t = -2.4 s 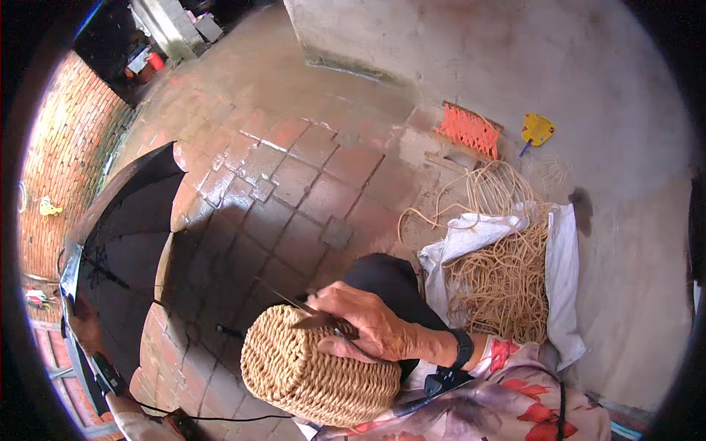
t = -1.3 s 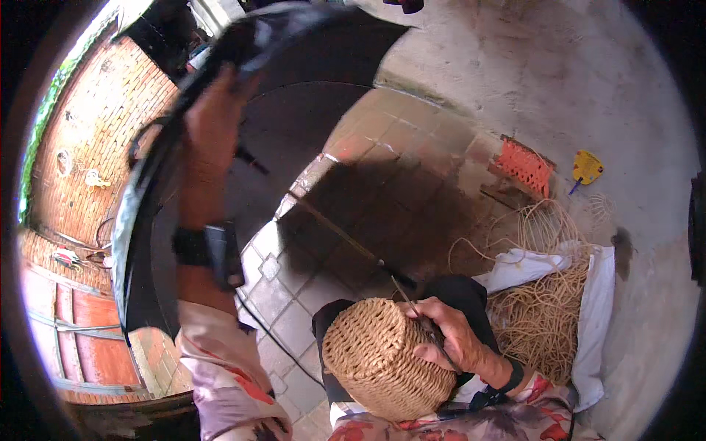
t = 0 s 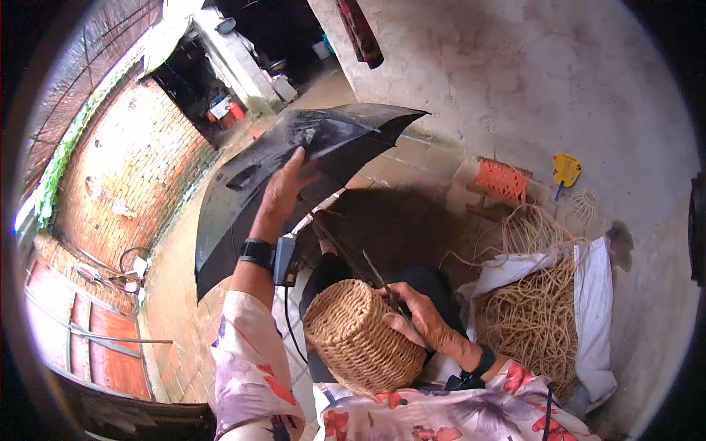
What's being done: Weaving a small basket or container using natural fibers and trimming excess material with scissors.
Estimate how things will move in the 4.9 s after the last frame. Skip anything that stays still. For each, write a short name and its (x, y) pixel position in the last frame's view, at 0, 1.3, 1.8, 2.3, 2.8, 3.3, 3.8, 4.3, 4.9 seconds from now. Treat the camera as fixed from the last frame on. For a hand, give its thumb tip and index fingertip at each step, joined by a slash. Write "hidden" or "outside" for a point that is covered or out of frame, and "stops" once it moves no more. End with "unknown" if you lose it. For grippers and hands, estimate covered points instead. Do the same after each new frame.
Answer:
black umbrella: (298, 171) (275, 181) (275, 177) (268, 192) (268, 192) (264, 184) (260, 179) (261, 180) (265, 173)
metal scissors: (392, 295) (395, 300) (396, 301) (398, 295) (405, 291) (408, 292) (407, 293) stops
left hand: (299, 151)/(310, 152) (248, 182)/(252, 177) (257, 191)/(265, 180) (297, 304)/(307, 303) (224, 264)/(251, 243) (222, 221)/(233, 214) (218, 209)/(234, 205) (210, 204)/(223, 200) (206, 195)/(218, 187)
right hand: (383, 320)/(386, 290) (385, 323)/(388, 293) (387, 323)/(388, 295) (389, 313)/(390, 295) (397, 302)/(397, 291) (402, 306)/(399, 295) (401, 310)/(401, 295) (397, 308)/(396, 298) (394, 311)/(395, 297)

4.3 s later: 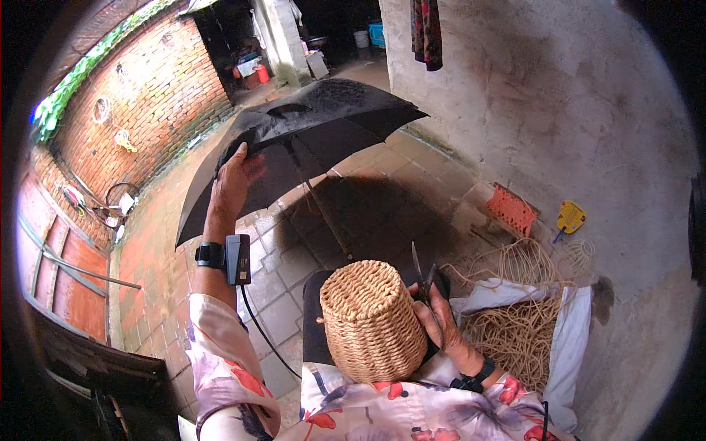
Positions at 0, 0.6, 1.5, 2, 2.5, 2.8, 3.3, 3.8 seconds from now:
left hand: (239, 146)/(253, 147) (239, 136)/(251, 133) (235, 144)/(249, 141) (218, 138)/(232, 133) (227, 143)/(236, 142) (234, 142)/(243, 140) (233, 143)/(241, 139) (232, 136)/(239, 133)

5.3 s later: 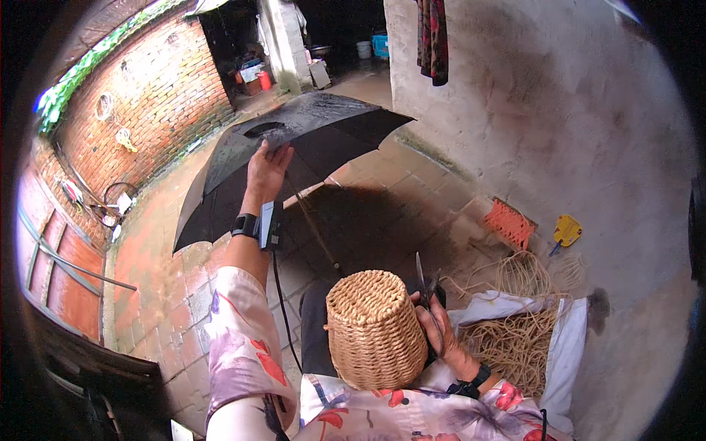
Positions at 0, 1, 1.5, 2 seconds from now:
small woven basket: (376, 330) (374, 329) (394, 324) (435, 345)
metal scissors: (426, 297) (426, 298) (440, 289) (481, 323)
left hand: (264, 139)/(275, 138) (273, 152)/(282, 147) (313, 240)/(314, 235) (314, 221)/(323, 223)
right hand: (418, 307)/(413, 300) (419, 311)/(414, 299) (435, 302)/(429, 293) (478, 314)/(468, 324)

